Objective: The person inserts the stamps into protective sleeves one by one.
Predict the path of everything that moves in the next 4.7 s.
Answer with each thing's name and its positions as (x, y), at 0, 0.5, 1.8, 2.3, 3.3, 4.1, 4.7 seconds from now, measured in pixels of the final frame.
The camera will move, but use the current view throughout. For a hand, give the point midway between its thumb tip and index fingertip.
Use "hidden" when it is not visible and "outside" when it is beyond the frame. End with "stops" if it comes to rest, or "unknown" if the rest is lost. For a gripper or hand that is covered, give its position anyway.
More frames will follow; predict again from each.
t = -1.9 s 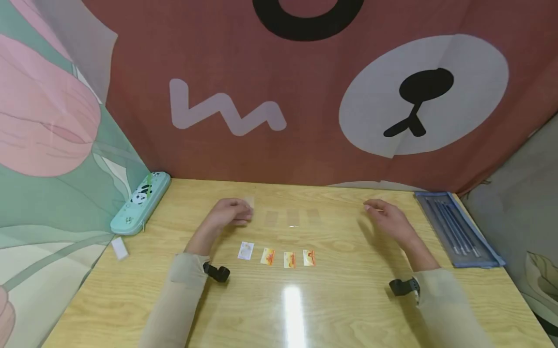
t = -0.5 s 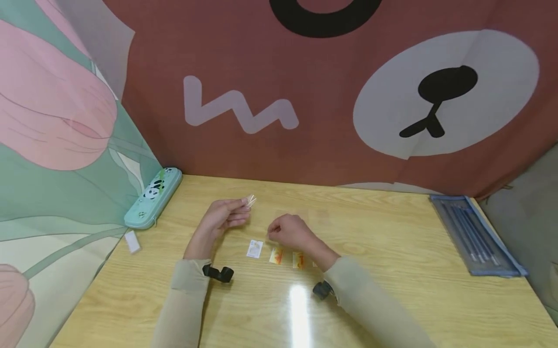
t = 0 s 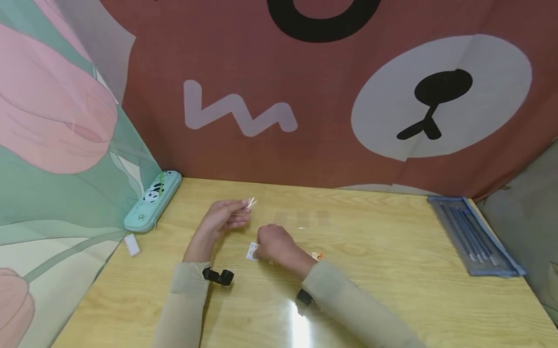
white stamp: (253, 251) (253, 253) (282, 219) (315, 209) (327, 207) (329, 204) (323, 209)
clear plastic sleeve: (249, 204) (248, 204) (254, 206) (270, 207) (297, 213) (298, 208) (300, 210)
left hand: (249, 203) (249, 203) (258, 204) (275, 207) (301, 210) (302, 202) (304, 205)
right hand: (261, 255) (260, 254) (282, 219) (314, 208) (329, 204) (328, 203) (324, 206)

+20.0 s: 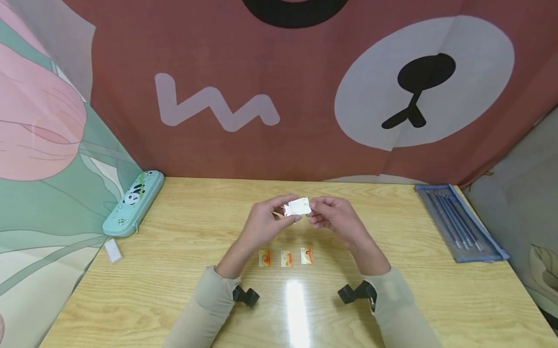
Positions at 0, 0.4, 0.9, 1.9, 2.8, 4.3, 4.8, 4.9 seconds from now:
white stamp: (299, 206) (299, 207) (298, 208) (295, 209) (293, 205) (237, 224) (237, 234) (236, 240)
clear plastic sleeve: (295, 207) (294, 208) (295, 209) (294, 209) (293, 205) (238, 224) (238, 234) (236, 240)
left hand: (303, 208) (301, 209) (301, 210) (302, 211) (297, 208) (238, 228) (236, 241) (236, 243)
right hand: (312, 206) (309, 208) (308, 211) (307, 210) (308, 204) (296, 212) stops

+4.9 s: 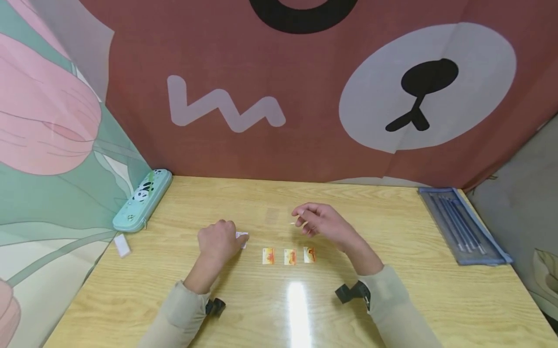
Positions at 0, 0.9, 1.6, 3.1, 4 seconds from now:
orange and yellow stamp: (268, 255) (268, 255) (268, 255) (270, 250) (343, 204)
clear plastic sleeve: (272, 215) (272, 215) (272, 215) (271, 213) (259, 203)
left hand: (241, 241) (254, 206) (267, 215) (274, 212) (264, 196)
right hand: (298, 214) (286, 225) (269, 246) (275, 251) (342, 201)

